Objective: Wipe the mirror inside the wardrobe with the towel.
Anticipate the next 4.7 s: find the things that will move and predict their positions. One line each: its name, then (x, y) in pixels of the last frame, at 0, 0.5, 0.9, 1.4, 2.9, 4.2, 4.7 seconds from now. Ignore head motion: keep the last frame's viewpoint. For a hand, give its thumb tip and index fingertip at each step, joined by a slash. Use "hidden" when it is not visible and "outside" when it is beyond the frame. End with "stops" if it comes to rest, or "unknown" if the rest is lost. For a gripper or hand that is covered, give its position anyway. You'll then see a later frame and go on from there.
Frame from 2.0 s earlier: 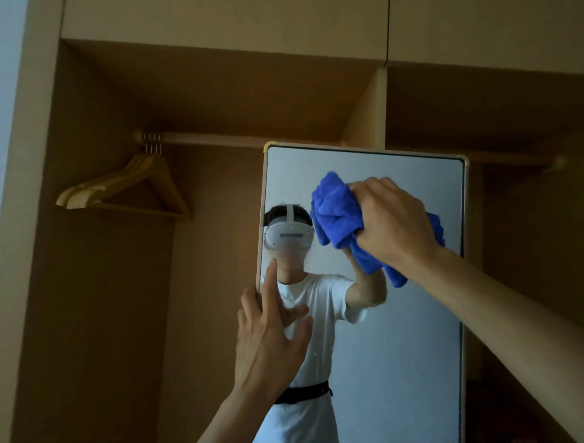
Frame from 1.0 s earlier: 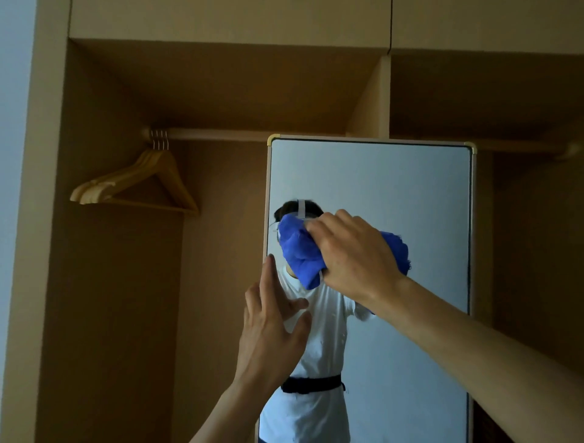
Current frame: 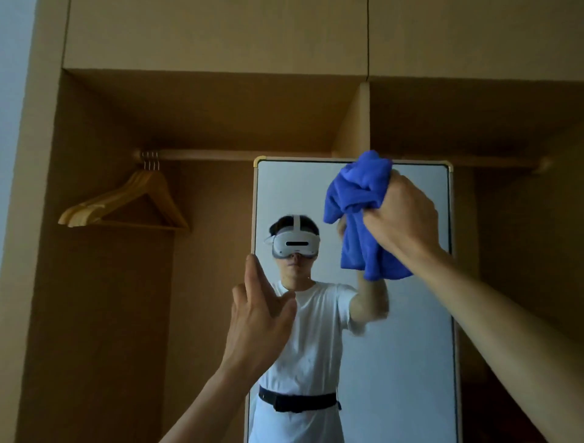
blue towel: (374, 212) (442, 197) (407, 198) (279, 212) (399, 250) (292, 334) (303, 326)
left hand: (295, 297)/(249, 252) (302, 268)/(250, 230) (296, 271)/(248, 231) (290, 284)/(247, 242) (293, 304)/(247, 262) (274, 357)/(260, 318) (262, 384)/(254, 324)
right hand: (360, 201)/(372, 193) (429, 181)/(443, 171) (400, 182)/(413, 180) (273, 201)/(282, 192) (396, 243)/(409, 231) (288, 341)/(279, 323) (303, 322)/(291, 300)

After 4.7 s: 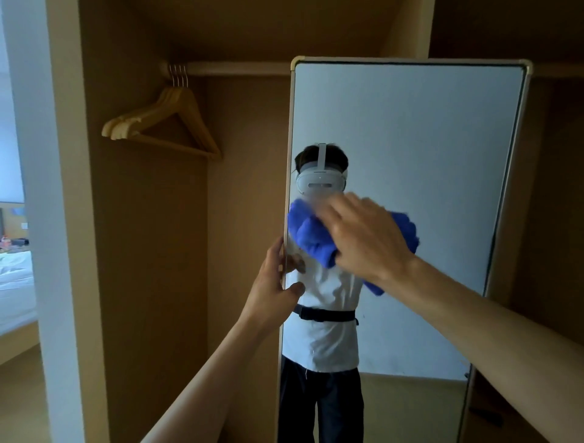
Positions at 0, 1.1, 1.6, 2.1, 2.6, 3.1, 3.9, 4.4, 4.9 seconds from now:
blue towel: (338, 239) (392, 208) (398, 263) (437, 203) (432, 275) (480, 209) (496, 225) (474, 269) (487, 249)
left hand: (296, 288)/(289, 237) (316, 286)/(280, 246) (323, 284)/(282, 250) (328, 285)/(282, 255) (334, 295)/(283, 270) (333, 294)/(280, 273) (331, 294)/(279, 272) (325, 298)/(277, 270) (321, 291)/(279, 256)
right hand: (338, 236)/(326, 215) (393, 200)/(380, 192) (395, 267)/(385, 252) (435, 195)/(419, 189) (427, 276)/(415, 265) (473, 202)/(451, 194) (491, 220)/(475, 213) (478, 270)/(470, 254) (493, 248)/(501, 232)

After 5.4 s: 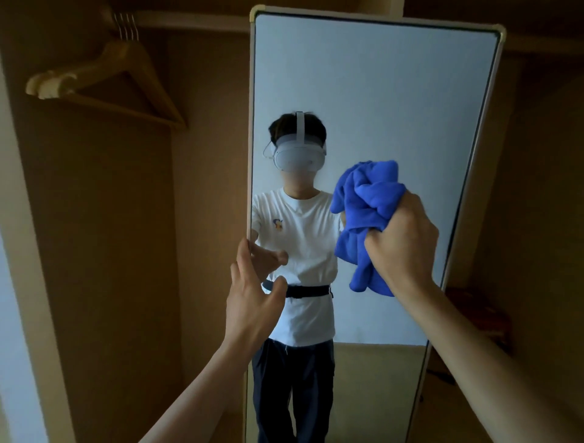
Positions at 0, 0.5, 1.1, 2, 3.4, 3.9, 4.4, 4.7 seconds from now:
blue towel: (374, 222) (261, 232) (285, 256) (309, 252) (340, 300) (374, 267) (380, 313) (413, 273)
left hand: (281, 277)/(248, 236) (263, 280)/(262, 240) (245, 282)/(254, 251) (239, 274)/(258, 272) (288, 311)/(251, 276) (299, 294)/(244, 276) (298, 303)/(244, 278) (302, 305)/(246, 279)
right hand: (375, 219)/(379, 201) (268, 237)/(269, 210) (286, 252)/(272, 238) (304, 245)/(294, 227) (343, 310)/(325, 294) (373, 264)/(358, 244) (373, 314)/(359, 301) (403, 263)/(386, 246)

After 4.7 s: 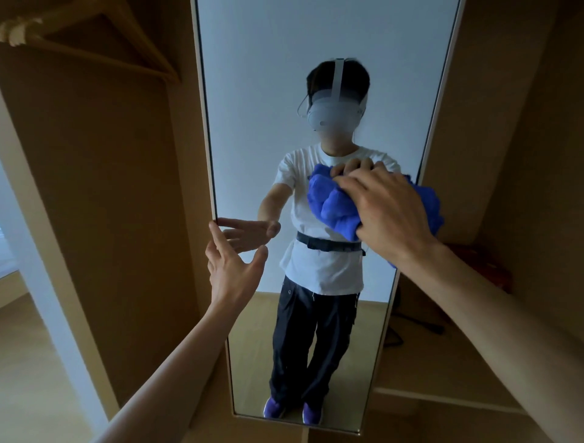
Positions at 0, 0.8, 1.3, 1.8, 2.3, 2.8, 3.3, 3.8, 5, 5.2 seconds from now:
blue towel: (365, 212) (374, 231) (382, 254) (394, 248) (386, 246) (397, 227) (363, 214) (243, 215) (257, 270) (276, 243)
left hand: (264, 244)/(212, 219) (264, 254)/(213, 228) (265, 259)/(215, 230) (258, 261)/(212, 229) (251, 263)/(210, 229) (245, 267)/(210, 231) (239, 258)/(215, 225) (229, 264)/(217, 228) (208, 276)/(220, 246) (212, 275)/(219, 244)
right hand: (354, 202)/(341, 186) (366, 235)/(348, 211) (379, 250)/(361, 233) (394, 245)/(393, 237) (385, 245)/(382, 233) (387, 212)/(394, 206) (357, 212)/(363, 198) (246, 224)/(249, 191) (254, 271)/(244, 256) (275, 248)/(262, 231)

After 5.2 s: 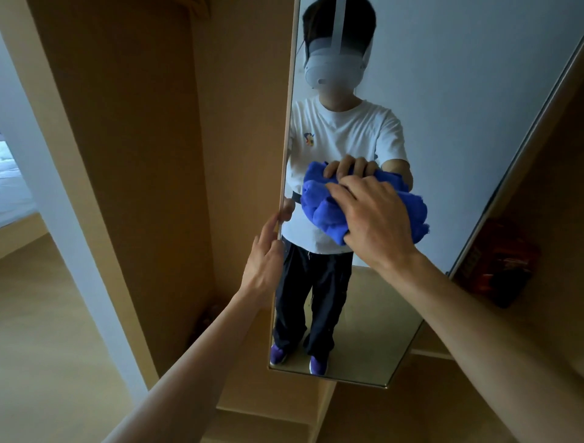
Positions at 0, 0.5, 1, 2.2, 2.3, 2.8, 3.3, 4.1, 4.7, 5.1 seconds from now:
blue towel: (354, 212) (354, 256) (403, 216) (426, 255) (422, 266) (464, 228) (436, 274) (454, 253) (354, 234) (302, 244)
left hand: (279, 242)/(283, 209) (295, 253)/(287, 214) (303, 254)/(274, 218) (308, 266)/(274, 229) (307, 267)/(274, 229) (304, 270)/(273, 231) (308, 275)/(274, 235) (300, 267)/(273, 233) (299, 272)/(280, 241) (291, 271)/(287, 244)
right hand: (353, 217)/(339, 198) (352, 256)/(333, 245) (398, 218)/(386, 209) (420, 272)/(404, 243) (416, 280)/(400, 255) (462, 223)/(446, 214) (430, 281)/(419, 253) (447, 250)/(456, 241) (349, 233)/(358, 218) (300, 247)/(297, 224)

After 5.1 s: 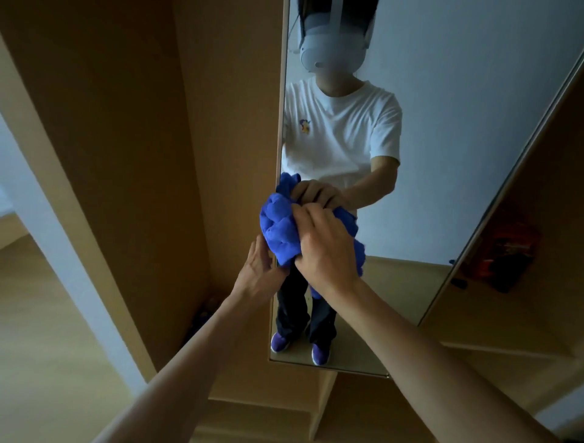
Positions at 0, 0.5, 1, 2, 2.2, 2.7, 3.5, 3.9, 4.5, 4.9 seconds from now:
blue towel: (301, 237) (310, 260) (323, 279) (360, 270) (384, 252) (375, 296) (412, 283) (420, 289) (438, 291) (428, 308)
left hand: (290, 266)/(284, 237) (266, 270)/(280, 244) (269, 262)/(277, 243) (300, 283)/(272, 247) (302, 284)/(270, 249) (303, 285)/(269, 251) (312, 283)/(270, 256) (306, 287)/(267, 257) (312, 291)/(270, 263) (306, 295)/(268, 264)
right hand: (299, 241)/(295, 216) (303, 265)/(290, 240) (317, 286)/(302, 262) (354, 285)/(338, 254) (373, 259)/(363, 226) (362, 306)/(349, 279) (403, 292)/(385, 263) (413, 303)/(396, 269) (429, 299)/(418, 269) (421, 312)/(422, 285)

